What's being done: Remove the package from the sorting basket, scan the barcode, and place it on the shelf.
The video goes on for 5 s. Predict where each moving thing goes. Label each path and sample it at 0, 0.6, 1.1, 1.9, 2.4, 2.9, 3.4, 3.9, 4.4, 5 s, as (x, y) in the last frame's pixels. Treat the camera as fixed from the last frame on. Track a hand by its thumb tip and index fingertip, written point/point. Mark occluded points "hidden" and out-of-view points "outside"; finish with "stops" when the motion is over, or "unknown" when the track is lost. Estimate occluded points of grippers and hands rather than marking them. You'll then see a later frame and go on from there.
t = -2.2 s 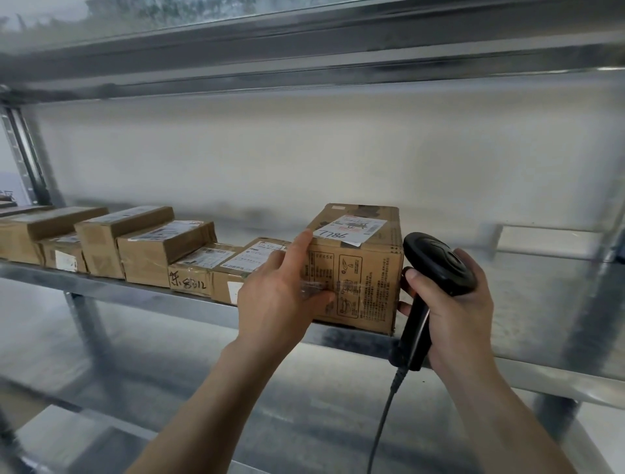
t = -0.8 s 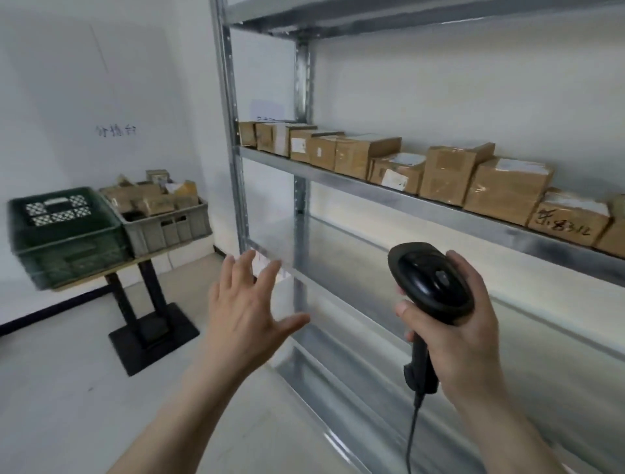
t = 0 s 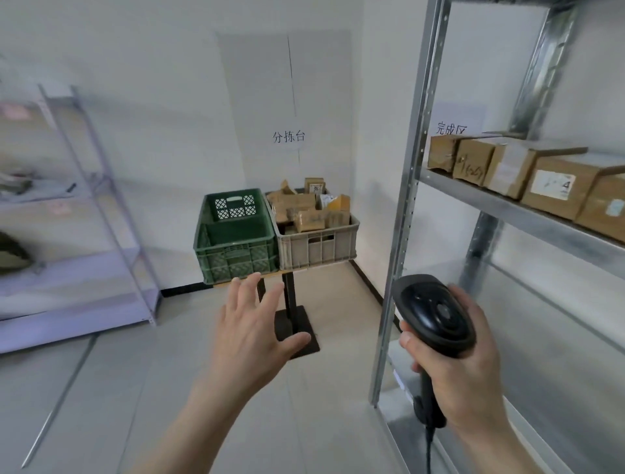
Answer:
black handheld barcode scanner: (434, 330) (363, 232) (331, 196) (332, 180) (331, 181) (320, 181) (322, 181) (322, 181) (308, 170) (309, 169)
small cardboard box with label marked 3753: (310, 220) (310, 220) (310, 220) (313, 214) (310, 218) (298, 207) (299, 215) (299, 206) (301, 174) (300, 172)
left hand: (310, 331)/(282, 280) (293, 248)/(275, 216) (295, 210)/(287, 186) (321, 209)/(309, 204) (317, 211)/(311, 211) (289, 209)/(288, 208) (291, 213)/(290, 199) (291, 202)/(290, 193) (290, 174)/(290, 161) (291, 172)/(290, 159)
right hand: (395, 339)/(442, 289) (342, 244)/(365, 209) (316, 202)/(337, 179) (322, 183)/(337, 171) (320, 185)/(335, 171) (311, 187)/(321, 172) (312, 186)/(324, 174) (313, 187)/(323, 172) (298, 175)/(308, 164) (300, 177)/(309, 162)

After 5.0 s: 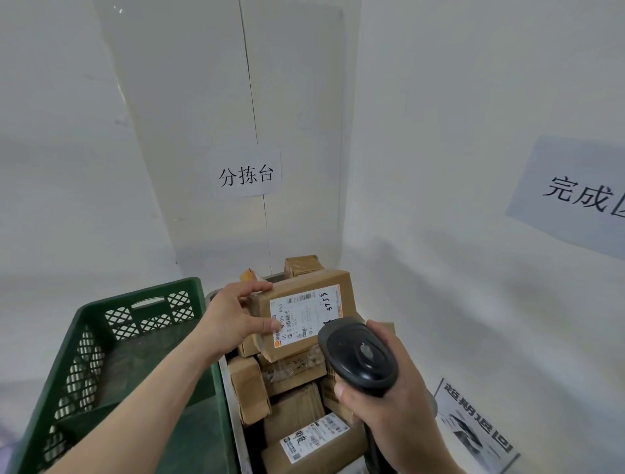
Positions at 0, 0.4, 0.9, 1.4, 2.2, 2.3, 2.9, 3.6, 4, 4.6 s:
black handheld barcode scanner: (359, 366) (374, 377) (383, 409) outside outside outside hidden hidden hidden hidden
small cardboard box with label marked 3753: (304, 314) (305, 318) (290, 292) (283, 303) (289, 326) (296, 332) outside outside outside outside
left hand: (285, 328)/(278, 287) (281, 338)/(274, 296) (274, 344)/(249, 322) (272, 368)/(244, 352) (274, 404)/(241, 377) (279, 410)/(246, 382) outside outside unknown
right hand: (334, 401)/(353, 332) (344, 416)/(364, 341) (348, 454)/(372, 354) outside/(342, 421) outside outside unknown

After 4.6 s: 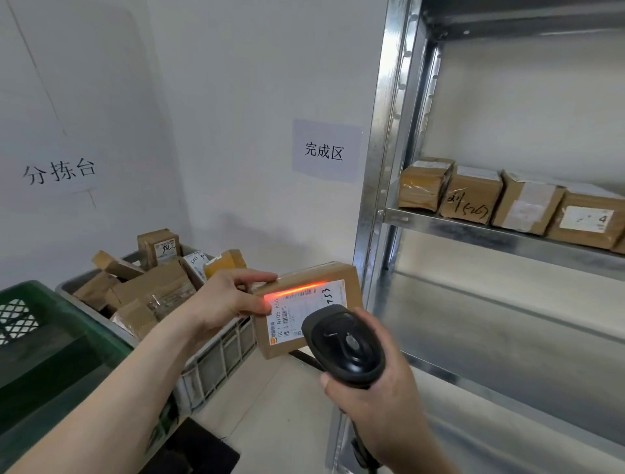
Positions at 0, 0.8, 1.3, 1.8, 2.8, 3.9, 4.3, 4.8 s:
black handheld barcode scanner: (346, 356) (423, 362) outside outside hidden hidden hidden hidden
small cardboard box with label marked 3753: (305, 307) (375, 290) (608, 358) outside hidden hidden hidden hidden
left hand: (270, 315)/(276, 281) (333, 305)/(337, 278) (558, 364)/(552, 349) outside outside unknown
right hand: (319, 391)/(345, 315) (381, 372)/(433, 321) outside outside unknown

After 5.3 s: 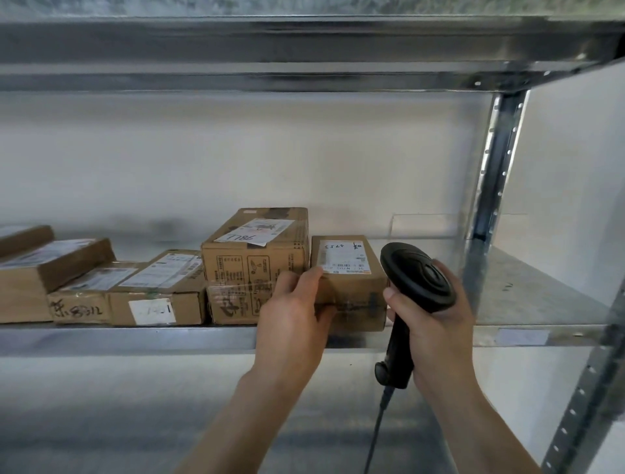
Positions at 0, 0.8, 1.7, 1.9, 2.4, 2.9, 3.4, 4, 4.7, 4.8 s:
black handheld barcode scanner: (414, 294) (417, 308) (356, 366) (270, 393) outside outside outside outside outside outside
left hand: (331, 311)/(323, 267) (325, 317)/(325, 284) (282, 371)/(268, 340) (187, 400)/(169, 371) outside unknown
right hand: (381, 296)/(417, 262) (386, 311)/(425, 273) (315, 386)/(363, 329) (232, 424)/(268, 349) outside outside outside unknown

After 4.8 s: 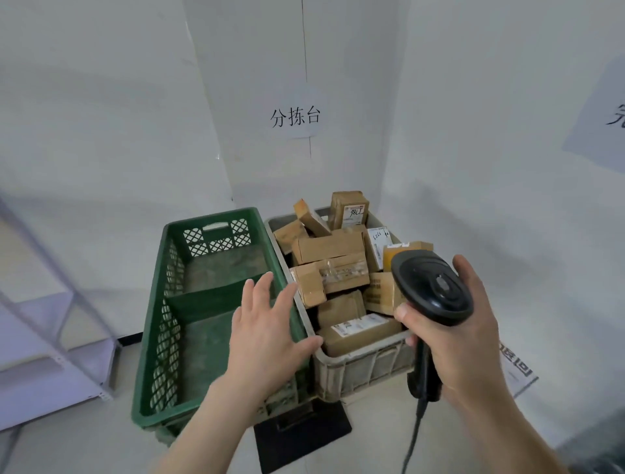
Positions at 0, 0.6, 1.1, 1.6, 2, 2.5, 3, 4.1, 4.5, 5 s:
black handheld barcode scanner: (432, 303) (387, 243) (379, 225) (390, 236) (394, 247) (380, 257) (383, 263) (589, 463) hidden hidden
small flat cardboard box with red-marked label: (309, 284) (304, 273) (312, 250) (335, 251) (334, 251) (345, 219) (348, 217) (550, 355) hidden hidden
left hand: (322, 333)/(294, 277) (306, 290)/(327, 283) (308, 244)/(324, 239) (316, 256)/(317, 213) (316, 255)/(323, 220) (324, 225)/(325, 195) (329, 220)/(329, 189) (483, 354)/(508, 331) outside unknown
right hand: (390, 311)/(453, 255) (364, 256)/(397, 205) (357, 231)/(404, 194) (365, 243)/(410, 204) (370, 254)/(413, 217) (356, 269)/(395, 228) (358, 274)/(401, 232) (517, 418)/outside unknown

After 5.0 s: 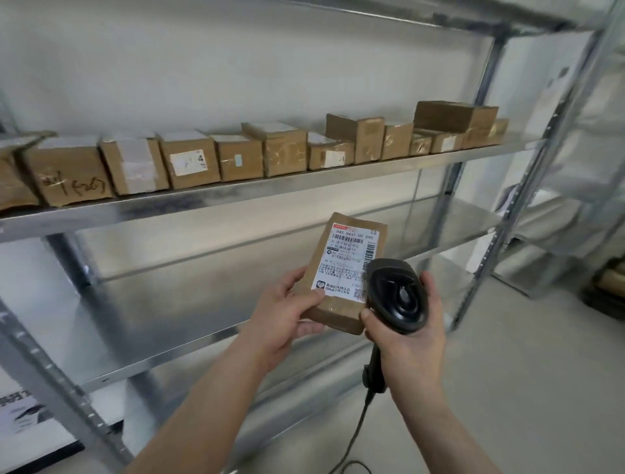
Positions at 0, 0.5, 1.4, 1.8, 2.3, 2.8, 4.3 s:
black handheld barcode scanner: (394, 309) (512, 260) (552, 200) (572, 173) (575, 159) (577, 140) (532, 130)
small flat cardboard box with red-marked label: (343, 271) (462, 226) (517, 177) (543, 154) (548, 143) (549, 128) (526, 123)
left hand: (323, 295)/(317, 269) (443, 245)/(438, 229) (501, 190)/(501, 180) (530, 167)/(526, 158) (536, 155)/(530, 146) (541, 135)/(534, 128) (514, 136)/(510, 124)
right hand: (361, 313)/(417, 268) (480, 255)/(537, 232) (529, 196)/(579, 183) (553, 176)/(597, 156) (559, 164)/(599, 141) (562, 142)/(598, 122) (527, 131)/(538, 113)

